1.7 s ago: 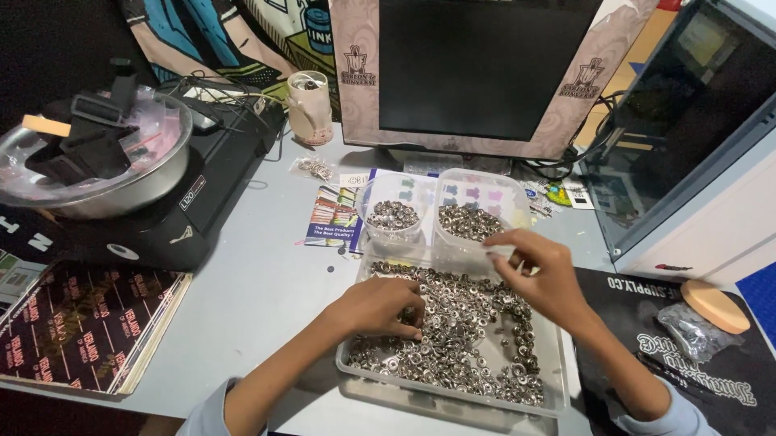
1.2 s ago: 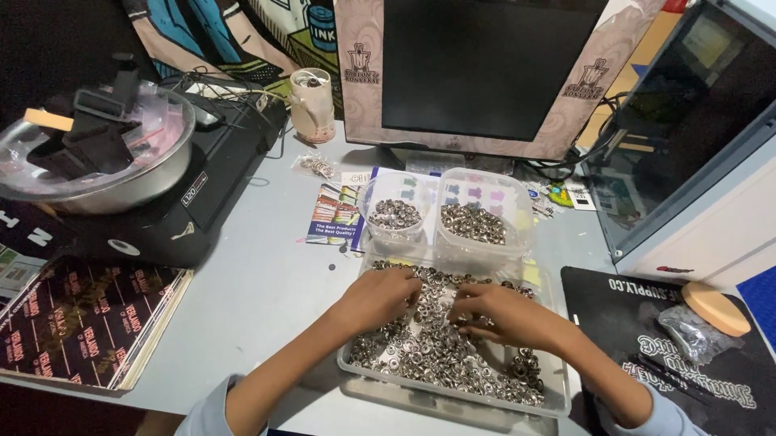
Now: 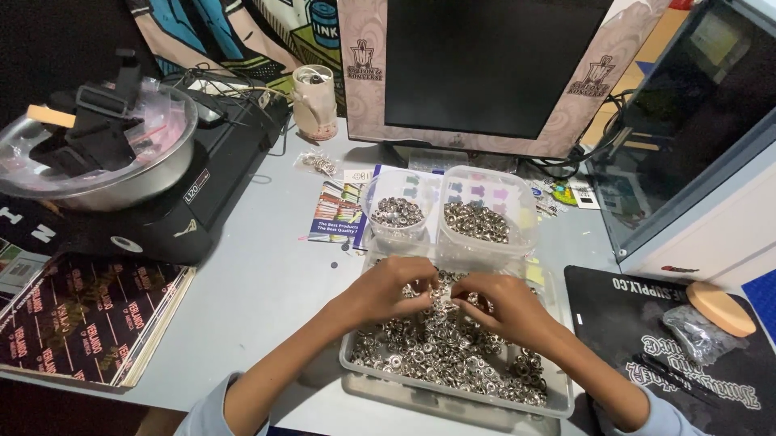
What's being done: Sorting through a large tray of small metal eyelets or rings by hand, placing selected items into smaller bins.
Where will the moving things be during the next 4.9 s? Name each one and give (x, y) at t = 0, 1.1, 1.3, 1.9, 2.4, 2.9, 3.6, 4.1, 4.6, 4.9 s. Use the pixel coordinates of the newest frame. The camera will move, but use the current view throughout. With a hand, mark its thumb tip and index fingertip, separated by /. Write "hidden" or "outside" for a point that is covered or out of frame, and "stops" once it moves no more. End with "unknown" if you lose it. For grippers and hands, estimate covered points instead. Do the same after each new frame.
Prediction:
left hand: (431, 296)/(433, 291) (435, 295)/(441, 285) (433, 305)/(441, 293) (435, 310)/(439, 304) (421, 330)/(428, 317) (420, 337)/(427, 328) (424, 329)/(434, 321) (422, 326)/(427, 316) (413, 323)/(423, 320) (412, 321)/(424, 317)
right hand: (459, 303)/(451, 299) (463, 330)/(458, 327) (459, 314)/(454, 311) (456, 302)/(452, 298) (516, 233)/(516, 226) (524, 229)/(514, 217) (489, 309)/(477, 306) (487, 308)/(469, 301) (508, 255)/(499, 247) (515, 240)/(507, 222)

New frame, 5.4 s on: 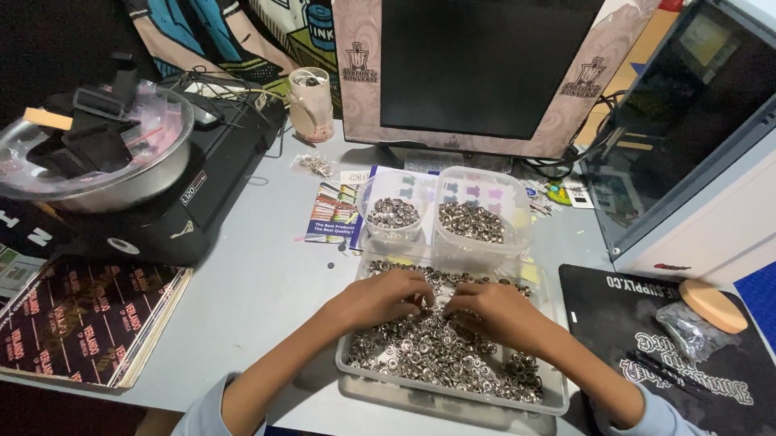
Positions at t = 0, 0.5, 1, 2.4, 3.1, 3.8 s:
left hand: (413, 313)/(428, 303) (414, 313)/(431, 299) (422, 318)/(433, 304) (429, 277)/(435, 263) (435, 304)/(442, 299) (416, 261)/(429, 261)
right hand: (463, 317)/(447, 311) (461, 320)/(449, 310) (453, 308)/(441, 301) (446, 322)/(444, 319) (455, 310)/(446, 297) (450, 328)/(443, 321)

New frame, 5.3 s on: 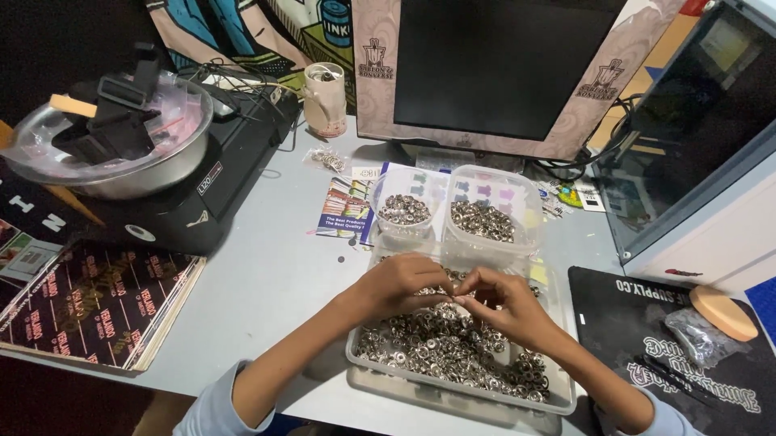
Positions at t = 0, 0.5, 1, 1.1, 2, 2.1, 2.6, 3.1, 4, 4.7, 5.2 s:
left hand: (446, 302)/(447, 292) (428, 254)/(426, 250) (396, 223)/(398, 196) (400, 230)/(405, 203) (451, 311)/(450, 293) (451, 309)/(453, 292) (448, 303)/(451, 296) (448, 297)/(444, 291) (448, 294)/(447, 286) (397, 219)/(402, 197) (444, 283)/(452, 273)
right hand: (461, 307)/(460, 300) (445, 358)/(440, 341) (469, 323)/(459, 308) (472, 311)/(467, 294) (460, 302)/(451, 291) (461, 301)/(452, 291) (462, 305)/(454, 291) (464, 296)/(459, 285) (461, 304)/(454, 288) (449, 344)/(435, 311) (515, 366)/(495, 373)

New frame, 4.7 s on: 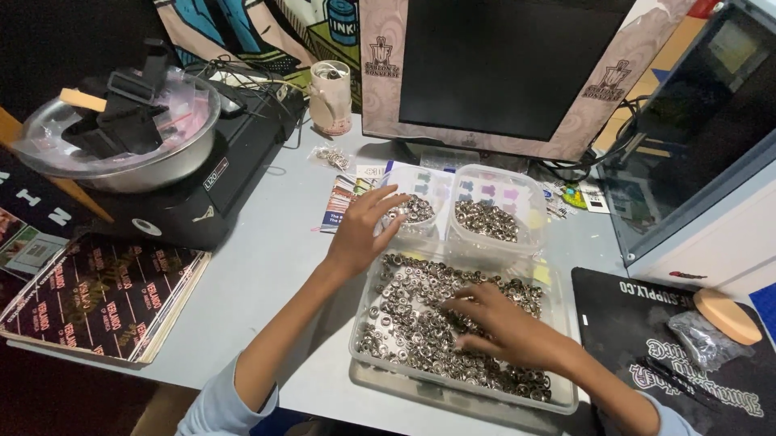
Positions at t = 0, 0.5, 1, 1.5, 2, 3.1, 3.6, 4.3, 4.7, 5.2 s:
left hand: (403, 217)/(407, 195) (449, 282)/(456, 272) (434, 312)/(441, 299) (443, 312)/(451, 298) (448, 296)/(449, 292) (408, 223)/(416, 210) (454, 305)/(459, 291) (445, 297)/(448, 293) (416, 233)/(422, 209) (431, 254)/(443, 240)
right hand: (453, 343)/(439, 309) (518, 366)/(499, 372) (504, 306)/(476, 293) (473, 311)/(464, 305) (476, 297)/(464, 285) (484, 317)/(477, 314) (465, 304)/(464, 301) (470, 303)/(466, 300) (475, 316)/(465, 312) (470, 297)/(468, 292)

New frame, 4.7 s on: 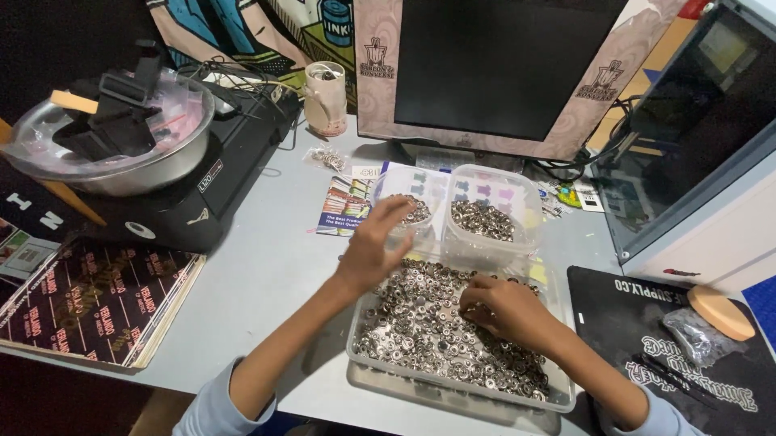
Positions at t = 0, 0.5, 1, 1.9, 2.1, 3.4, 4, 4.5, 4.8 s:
left hand: (411, 233)/(418, 210) (427, 254)/(439, 240) (455, 311)/(464, 295) (408, 229)/(414, 205) (408, 230)/(414, 205) (423, 273)/(430, 265) (413, 279)/(420, 271) (413, 264)/(413, 257) (405, 267)/(409, 262)
right hand: (472, 316)/(462, 312) (466, 297)/(464, 292) (464, 305)/(470, 298) (475, 310)/(461, 302) (477, 310)/(462, 302) (445, 301)/(434, 292) (493, 290)/(489, 281) (540, 300)/(535, 268) (553, 300)/(539, 277)

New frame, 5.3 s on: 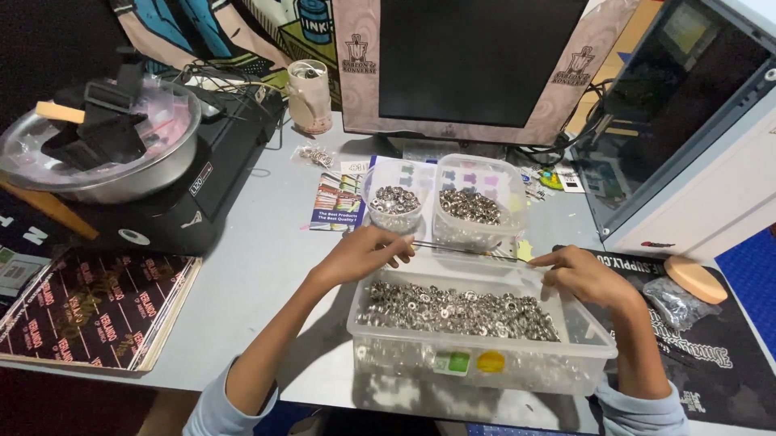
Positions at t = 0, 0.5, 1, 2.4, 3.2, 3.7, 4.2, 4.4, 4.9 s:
left hand: (407, 240)/(411, 256) (416, 249)/(417, 246) (401, 251)/(401, 242) (409, 245)/(397, 242) (456, 306)/(457, 290) (435, 264)/(437, 254) (392, 213)/(393, 183) (410, 229)/(413, 209) (437, 344)/(449, 298)
right hand: (545, 281)/(527, 266) (544, 282)/(526, 269) (542, 273)/(531, 255) (510, 278)/(503, 268) (469, 295)/(460, 296) (469, 293)/(462, 288) (468, 304)/(464, 292) (465, 316)/(458, 288) (476, 360)/(469, 353)

